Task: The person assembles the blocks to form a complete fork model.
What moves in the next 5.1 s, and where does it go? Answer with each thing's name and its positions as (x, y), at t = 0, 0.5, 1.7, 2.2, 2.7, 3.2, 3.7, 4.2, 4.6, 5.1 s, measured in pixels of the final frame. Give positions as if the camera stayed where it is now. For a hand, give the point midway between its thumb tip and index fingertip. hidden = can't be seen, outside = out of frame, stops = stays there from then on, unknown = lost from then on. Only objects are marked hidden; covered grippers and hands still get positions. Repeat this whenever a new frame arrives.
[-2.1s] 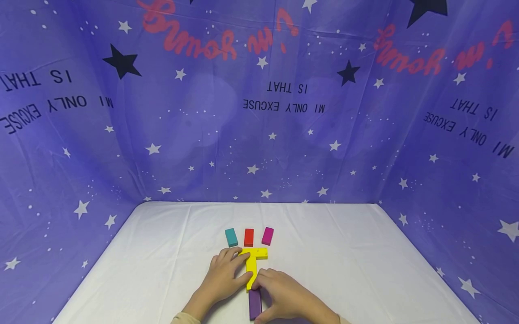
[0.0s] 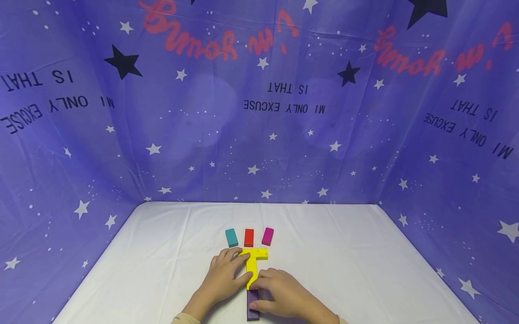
right hand: (247, 303) (247, 304) (247, 303) (247, 302) (247, 304) (247, 304) (251, 296) (264, 272) (272, 256) (275, 243)

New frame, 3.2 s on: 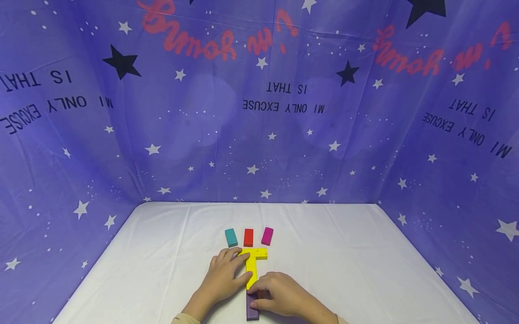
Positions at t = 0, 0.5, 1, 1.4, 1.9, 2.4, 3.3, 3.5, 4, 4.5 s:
right hand: (247, 303) (251, 296) (263, 272) (272, 256) (274, 243) (273, 236) (270, 235) stops

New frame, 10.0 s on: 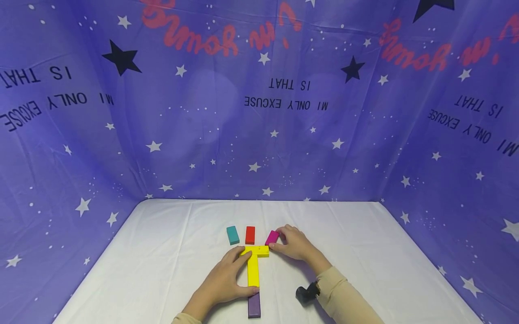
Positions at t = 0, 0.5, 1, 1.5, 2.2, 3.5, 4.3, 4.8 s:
right hand: (272, 241) (271, 241) (271, 239) (271, 238) (261, 229) (248, 234) stops

